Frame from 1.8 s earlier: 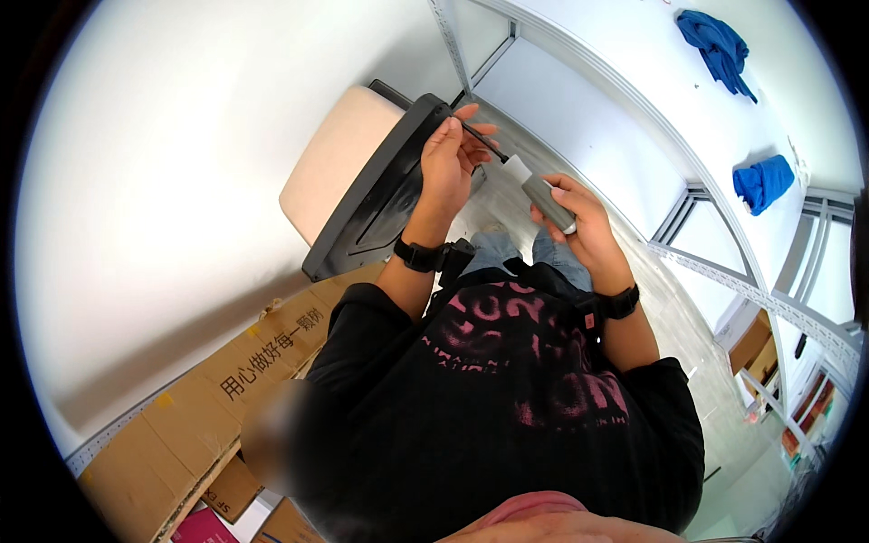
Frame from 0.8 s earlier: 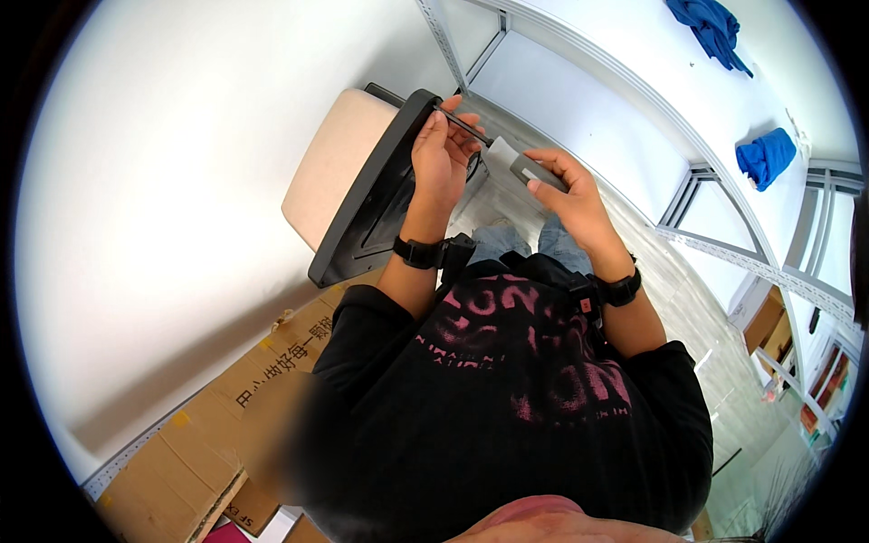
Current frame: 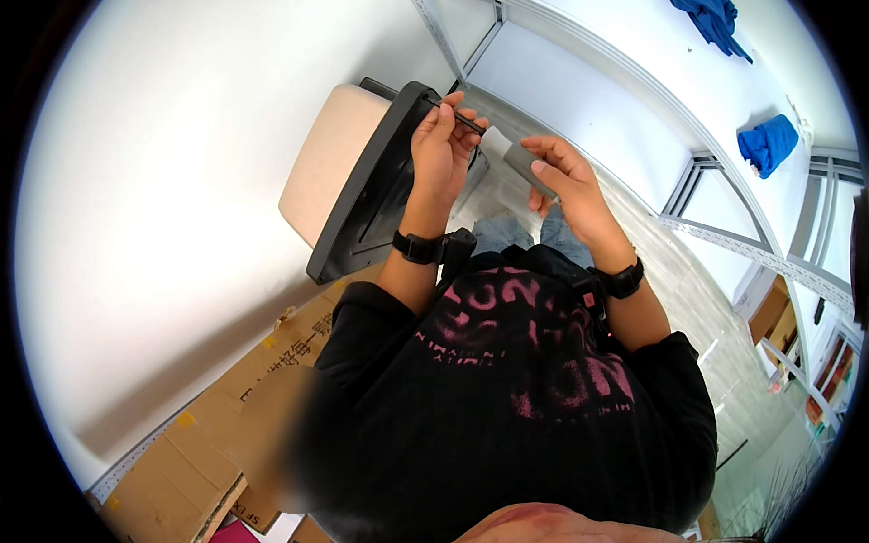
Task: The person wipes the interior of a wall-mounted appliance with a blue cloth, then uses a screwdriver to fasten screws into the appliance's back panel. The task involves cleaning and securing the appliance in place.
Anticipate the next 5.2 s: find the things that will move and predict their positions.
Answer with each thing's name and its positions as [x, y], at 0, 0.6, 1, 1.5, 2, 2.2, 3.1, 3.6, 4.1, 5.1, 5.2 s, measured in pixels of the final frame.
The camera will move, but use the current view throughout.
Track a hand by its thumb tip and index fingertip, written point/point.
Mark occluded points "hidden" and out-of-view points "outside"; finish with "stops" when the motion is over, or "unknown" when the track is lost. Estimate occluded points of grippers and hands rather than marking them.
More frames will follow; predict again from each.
grey-handled screwdriver: [497, 141] [500, 136] [501, 134] [500, 138] [498, 141] [497, 140] [498, 145] [507, 145] [520, 147] [717, 132] [717, 131]
small dark screw: [426, 98] [427, 98] [426, 97] [427, 98] [429, 100] [427, 101] [430, 101] [431, 100] [438, 104] [682, 51] [684, 52]
left hand: [442, 105]/[461, 98] [448, 103]/[462, 105] [446, 99]/[460, 94] [445, 102]/[458, 92] [441, 103]/[453, 94] [445, 103]/[461, 95] [447, 106]/[459, 96] [451, 107]/[458, 93] [428, 105]/[460, 92] [673, 52]/[671, 49] [675, 56]/[674, 52]
right hand: [537, 163]/[523, 147] [534, 170]/[536, 134] [539, 174]/[546, 130] [541, 167]/[536, 142] [547, 162]/[529, 149] [533, 172]/[536, 137] [544, 168]/[530, 148] [545, 179]/[540, 151] [564, 178]/[556, 155] [731, 167]/[724, 153] [732, 165]/[725, 151]

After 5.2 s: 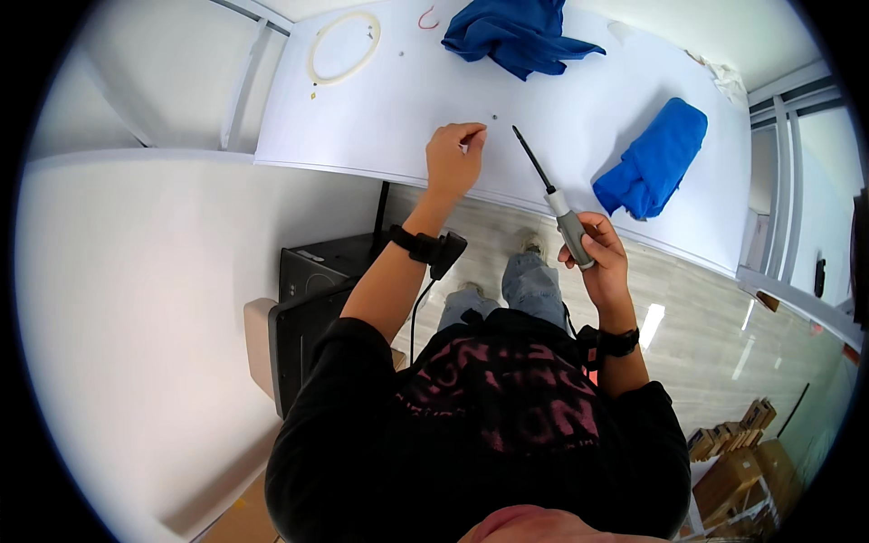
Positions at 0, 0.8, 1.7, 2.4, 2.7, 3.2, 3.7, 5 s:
grey-handled screwdriver: [557, 202] [519, 182] [386, 318] [375, 310] stops
left hand: [481, 135]/[480, 129] [455, 161]/[455, 153] [346, 301]/[355, 290] [341, 295]/[346, 283] stops
right hand: [585, 237]/[576, 219] [556, 205]/[543, 191] [413, 323]/[404, 320] [399, 317]/[391, 315] [392, 321]/[388, 313] [393, 311]/[393, 301] [392, 317]/[392, 299] [391, 324]/[390, 308]

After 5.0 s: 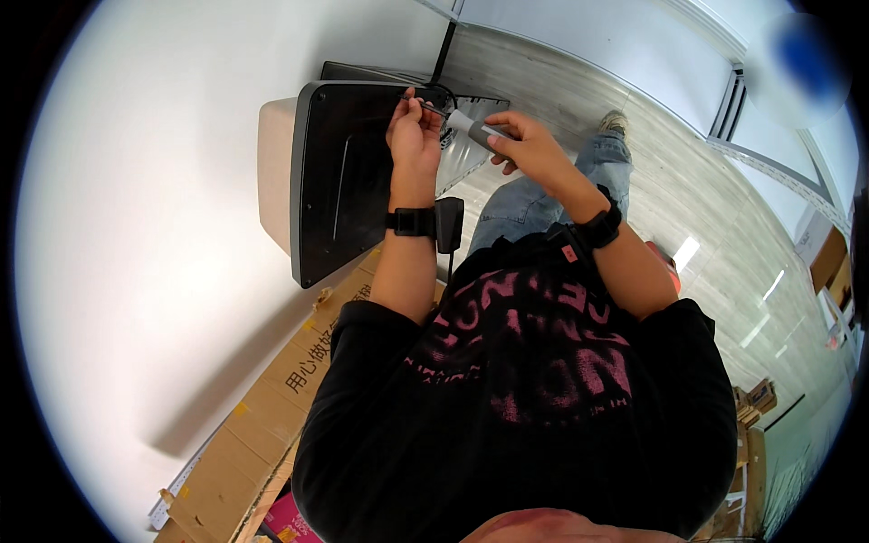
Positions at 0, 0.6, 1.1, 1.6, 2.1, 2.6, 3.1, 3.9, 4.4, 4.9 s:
grey-handled screwdriver: [459, 121] [464, 120] [473, 122] [549, 106] [699, 52] [723, 45] [661, 43] [409, 275] [371, 291] [370, 289]
small dark screw: [406, 95] [399, 94] [401, 95] [474, 45] outside outside outside hidden hidden hidden
left hand: [413, 99]/[411, 90] [400, 102]/[412, 90] [394, 101]/[412, 90] [466, 46]/[476, 40] outside outside outside [361, 253]/[371, 239] [323, 266]/[330, 251] [322, 265]/[329, 249]
right hand: [489, 143]/[486, 125] [495, 142]/[490, 121] [504, 144]/[499, 123] [586, 137]/[577, 116] [731, 95]/[716, 74] [753, 83]/[736, 63] [700, 69]/[676, 54] [434, 295]/[428, 282] [397, 312]/[389, 299] [398, 308]/[387, 298]

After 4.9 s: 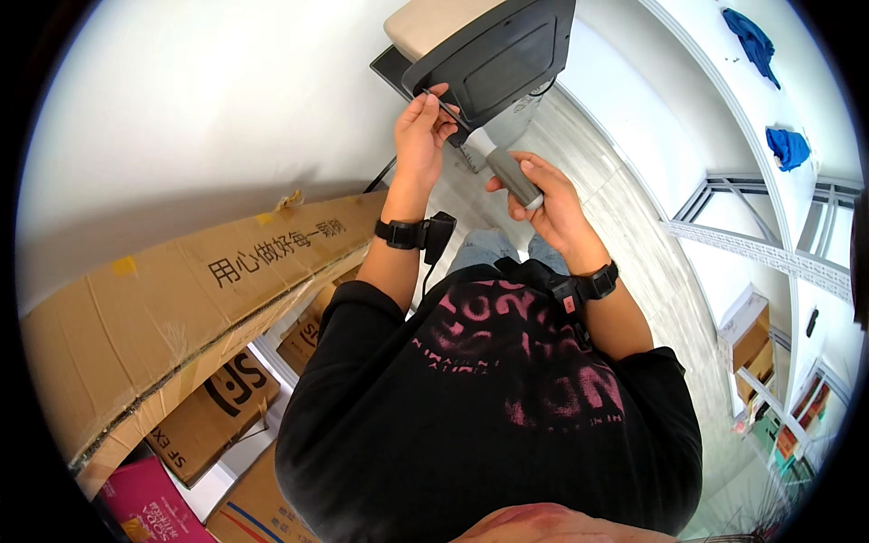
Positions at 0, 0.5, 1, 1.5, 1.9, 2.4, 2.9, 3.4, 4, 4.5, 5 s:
grey-handled screwdriver: [481, 141] [477, 139] [479, 139] [477, 136] [479, 138] [487, 138] [488, 139] [487, 142] [487, 143] [492, 143] [510, 147]
left hand: [431, 95]/[445, 88] [428, 93]/[442, 89] [431, 94]/[444, 91] [438, 93]/[452, 97] [440, 96]/[452, 94] [449, 96]/[456, 93] [448, 93]/[456, 87] [446, 93]/[458, 86] [440, 94]/[453, 83] [442, 92]/[455, 84] [453, 97]/[462, 87]
right hand: [529, 160]/[501, 157] [514, 165]/[500, 154] [520, 169]/[505, 150] [509, 178]/[511, 142] [509, 179]/[514, 137] [518, 171]/[514, 143] [522, 170]/[520, 142] [515, 185]/[514, 150] [515, 186]/[511, 154] [512, 195]/[513, 150] [537, 194]/[531, 156]

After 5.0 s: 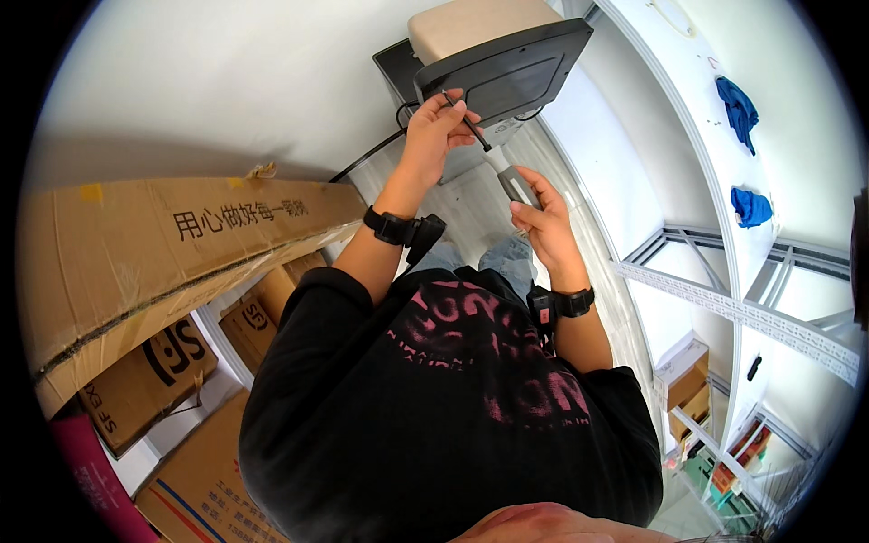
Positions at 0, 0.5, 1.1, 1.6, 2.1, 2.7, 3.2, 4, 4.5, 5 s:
grey-handled screwdriver: [496, 159] [583, 185] [698, 194] [707, 189] [709, 187] [574, 167] [475, 190] [465, 178] stops
small dark screw: [443, 91] [554, 111] [698, 137] [704, 132] [707, 132] hidden hidden hidden hidden hidden
left hand: [455, 101]/[463, 95] [550, 105]/[564, 112] [695, 132]/[695, 133] [702, 131]/[701, 128] [702, 133]/[704, 127] [538, 124]/[546, 127] [439, 146]/[446, 145] [432, 135]/[438, 131] [440, 137]/[446, 137] [439, 136]/[446, 135]
right hand: [513, 206]/[513, 171] [592, 227]/[591, 199] [701, 222]/[696, 206] [711, 213]/[705, 201] [711, 211]/[706, 199] [598, 190]/[585, 179] [503, 207]/[491, 204] [493, 195]/[479, 195] [481, 208]/[483, 186] [480, 202]/[477, 185]

